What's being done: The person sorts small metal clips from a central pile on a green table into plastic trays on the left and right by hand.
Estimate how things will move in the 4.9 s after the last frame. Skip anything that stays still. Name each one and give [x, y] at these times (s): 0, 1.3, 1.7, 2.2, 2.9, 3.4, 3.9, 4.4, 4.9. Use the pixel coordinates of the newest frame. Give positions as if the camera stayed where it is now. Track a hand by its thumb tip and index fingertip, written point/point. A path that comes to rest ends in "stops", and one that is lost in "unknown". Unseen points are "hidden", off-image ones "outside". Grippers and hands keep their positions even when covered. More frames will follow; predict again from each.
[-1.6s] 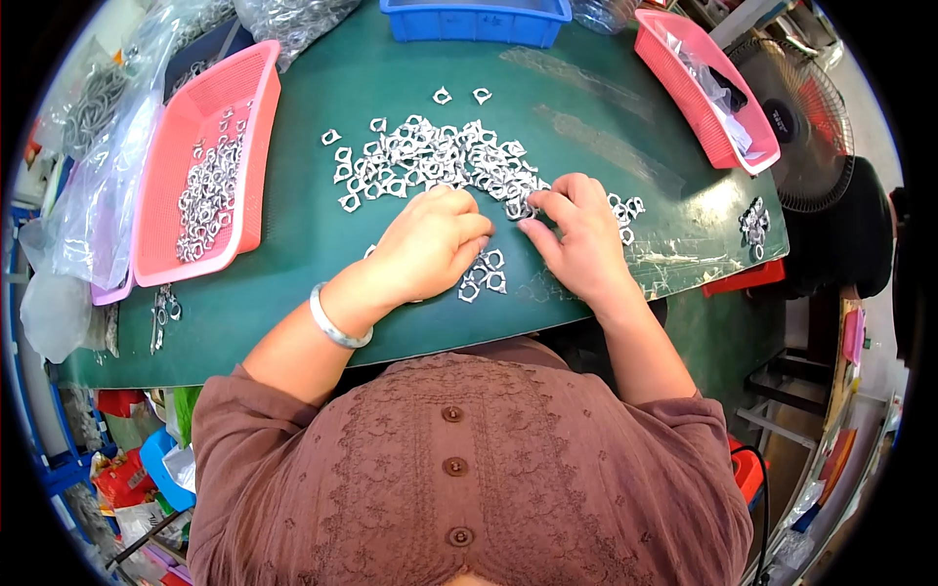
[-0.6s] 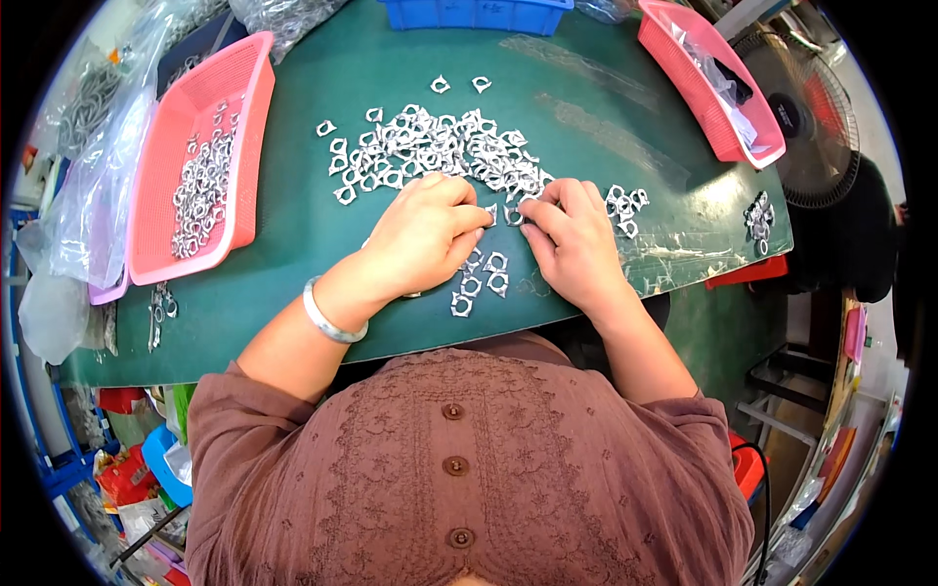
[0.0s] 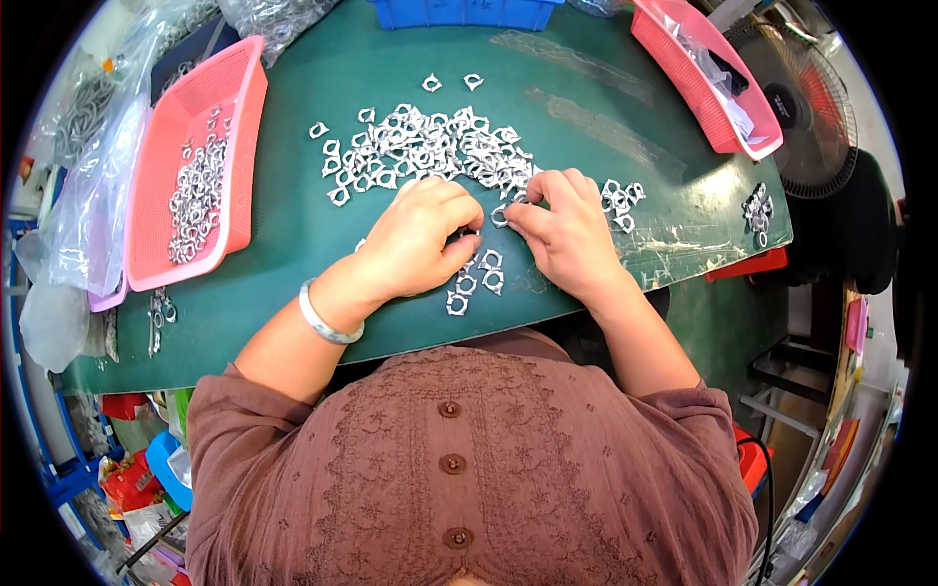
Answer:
silver ring clip: [501, 215] [506, 224] [506, 228] [508, 231] [550, 238] hidden hidden hidden hidden
silver ring clip: hidden [521, 199] [521, 199] [521, 199] [521, 199] [521, 199] [516, 212] [520, 240] [507, 252]
left hand: [470, 241]/[472, 228] [476, 240]/[497, 221] [474, 237]/[493, 216] [452, 226]/[470, 211] [443, 228]/[460, 217] [451, 231]/[459, 223] [454, 230]/[461, 223] [466, 237]/[481, 222] [481, 264]/[501, 238]
right hand: [519, 225]/[511, 212] [548, 217]/[546, 211] [509, 247]/[512, 223] [529, 252]/[525, 228] [551, 250]/[548, 233] [536, 229]/[533, 210] [523, 223]/[522, 203] [539, 251]/[539, 239] [528, 264]/[524, 247]

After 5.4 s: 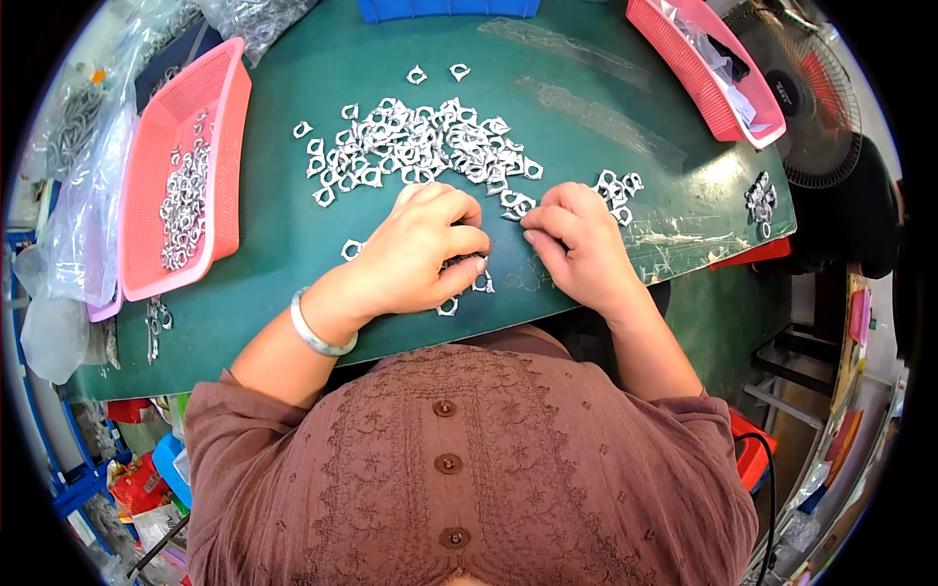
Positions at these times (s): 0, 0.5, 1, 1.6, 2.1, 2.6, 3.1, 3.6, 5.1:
silver ring clip: [523, 205] [531, 211] [536, 224] [514, 253] [497, 252] [495, 257] [495, 257] [495, 257] hidden
silver ring clip: [511, 214] [511, 214] [511, 214] [511, 214] [522, 228] [517, 234] [506, 235] [512, 241] [512, 241]
silver ring clip: hidden [514, 195] [514, 195] [514, 195] [514, 195] [514, 195] [521, 212] [534, 230] [534, 230]
left hand: [473, 267]/[479, 252] [468, 262]/[477, 251] [471, 263]/[477, 251] [476, 274]/[503, 245] [473, 278]/[490, 253] [479, 278]/[507, 241] [487, 282]/[504, 244] [484, 282]/[506, 244] [476, 212]/[487, 191]
right hand: [530, 238]/[524, 219] [536, 227]/[537, 202] [558, 246]/[555, 216] [532, 247]/[528, 231] [532, 226]/[532, 225] [524, 230]/[525, 226] [529, 211]/[529, 211] [553, 201]/[543, 193] [541, 215]/[538, 209]

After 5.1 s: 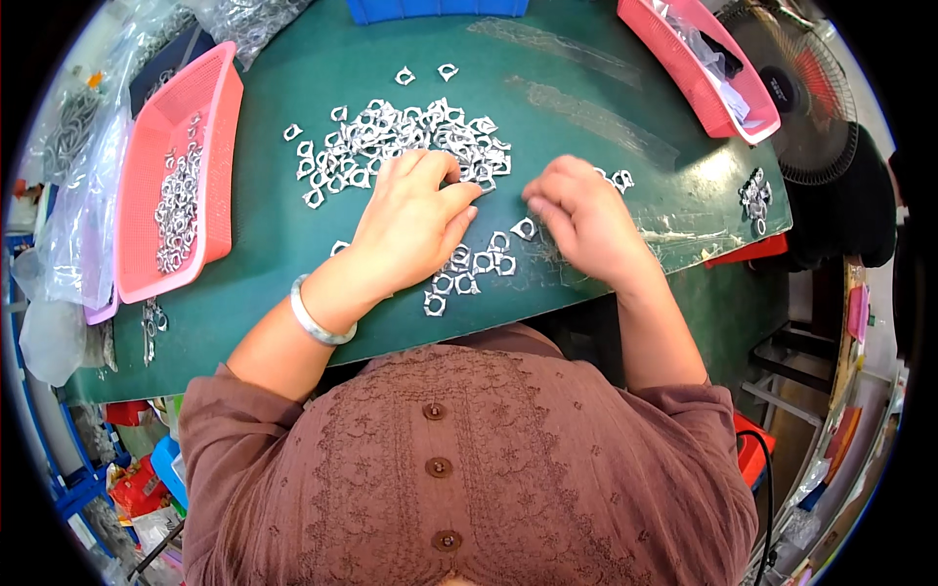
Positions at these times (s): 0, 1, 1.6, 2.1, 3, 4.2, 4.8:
silver ring clip: hidden [496, 180] [513, 204] [513, 204] [513, 204] [506, 210] [505, 212]
silver ring clip: [485, 185] [476, 209] [481, 218] [481, 218] [482, 219] [474, 225] [471, 233]
left hand: [465, 212]/[476, 191] [469, 221]/[468, 204] [466, 226]/[468, 207] [466, 227]/[469, 210] [455, 224]/[464, 203] [463, 228]/[473, 212] [453, 277]/[454, 206]
right hand: [530, 214]/[527, 208] [513, 184]/[513, 171] [529, 241]/[531, 219] [535, 234]/[533, 225] [537, 206]/[530, 194] [521, 220]/[518, 204] [522, 276]/[510, 209]

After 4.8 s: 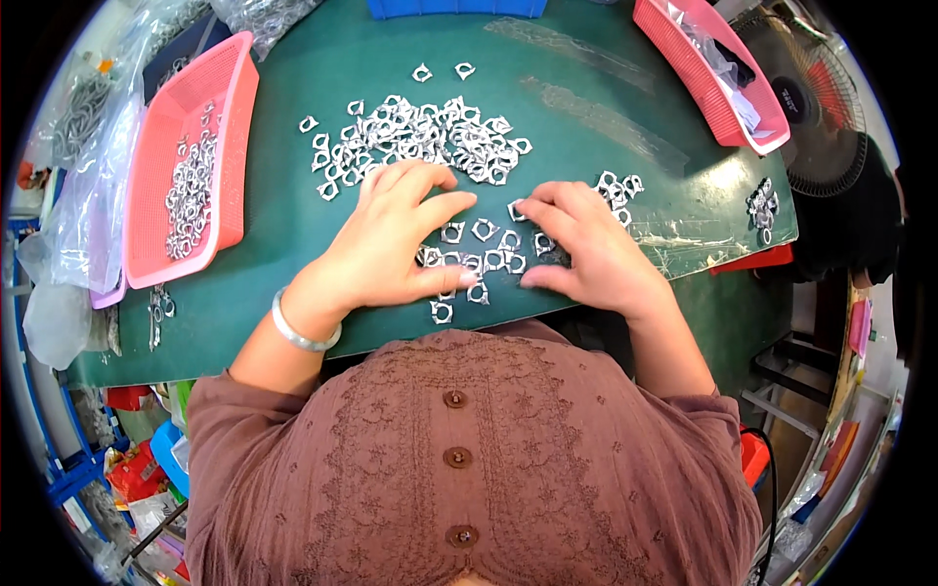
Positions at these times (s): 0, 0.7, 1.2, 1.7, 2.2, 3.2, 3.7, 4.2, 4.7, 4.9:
handful of silver clips: [472, 265] [428, 268] [417, 239] [222, 156] [173, 189] hidden hidden hidden hidden hidden
heap of silver clips: [482, 149] [482, 149] [482, 149] [482, 149] [482, 149] [488, 169] stops
silver ring clip: hidden hidden hidden hidden hidden hidden [444, 217] [440, 226] [423, 259] [420, 274]
silver ring clip: hidden hidden hidden hidden hidden hidden [455, 238] [457, 243] [455, 268] [457, 271]
left hand: [464, 273]/[467, 203] [441, 300]/[423, 206] [417, 258]/[413, 220] [249, 151]/[249, 133] [282, 227]/[275, 182] [258, 193]/[256, 159] [436, 226]/[443, 208] [432, 239]/[435, 211] [406, 259]/[411, 251] [399, 280]/[413, 261]
right hand: [532, 274]/[523, 208] [438, 287]/[418, 223] [425, 250]/[425, 231] [232, 133]/[249, 138] [264, 105]/[271, 82] [495, 236]/[478, 211] [478, 250]/[474, 233] [478, 253]/[472, 228] [491, 287]/[478, 268] [497, 286]/[487, 264]

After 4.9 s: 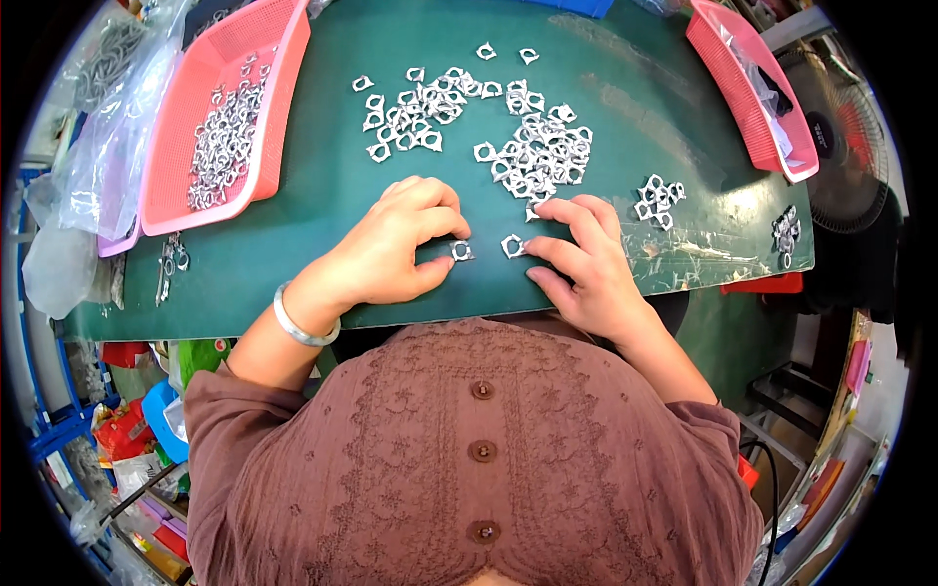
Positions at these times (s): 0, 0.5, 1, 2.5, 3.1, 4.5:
silver ring clip: [533, 211] [533, 211] [532, 211] [533, 250] hidden hidden
left hand: [439, 255]/[458, 237] [438, 265]/[445, 236] [466, 258]/[481, 240] [484, 239]/[500, 231] [490, 273]/[500, 254] [491, 200]/[473, 202]
right hand: [537, 272]/[532, 249] [536, 265]/[541, 250] [543, 245]/[540, 223] [550, 263]/[550, 248] [551, 223]/[548, 200] [589, 234]/[589, 223]

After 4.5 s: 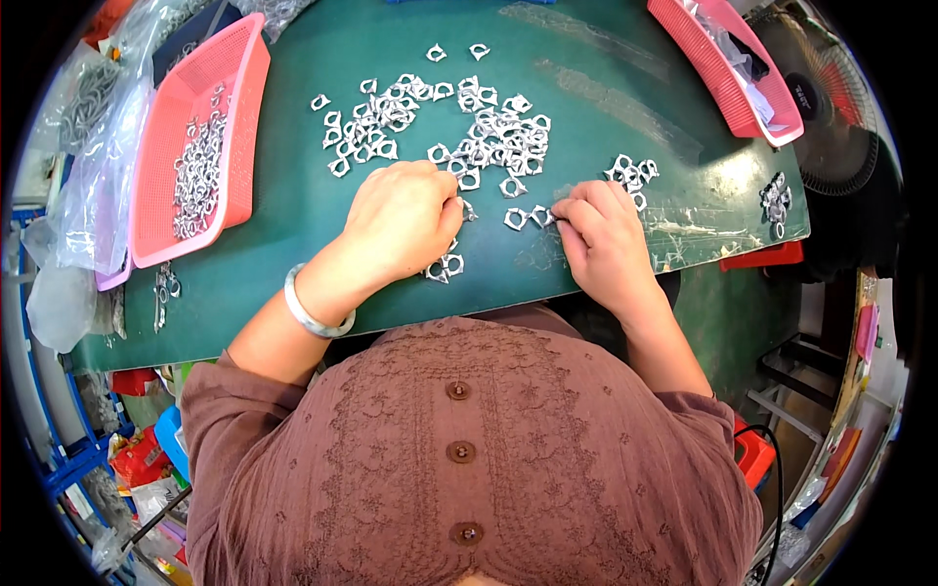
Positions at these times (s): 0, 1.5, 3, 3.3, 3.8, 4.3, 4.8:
silver ring clip: [516, 218] [499, 233] hidden hidden hidden hidden hidden
silver ring clip: [541, 217] [483, 243] stops
silver ring clip: [511, 186] [513, 192] [462, 200] [463, 204] [460, 202] [460, 202] hidden
silver ring clip: hidden hidden [458, 170] [446, 176] [428, 185] [423, 184] hidden
left hand: [455, 200]/[438, 205] [491, 247]/[495, 229] [442, 216]/[448, 169] [449, 193]/[454, 178] [419, 183]/[418, 181] [386, 172]/[401, 163] [450, 234]/[460, 223]
right hand: [561, 224]/[559, 213] [523, 200]/[526, 192] [489, 225]/[476, 204] [491, 218]/[483, 202] [468, 165]/[462, 154] [465, 170]/[457, 154] [488, 165]/[482, 139]

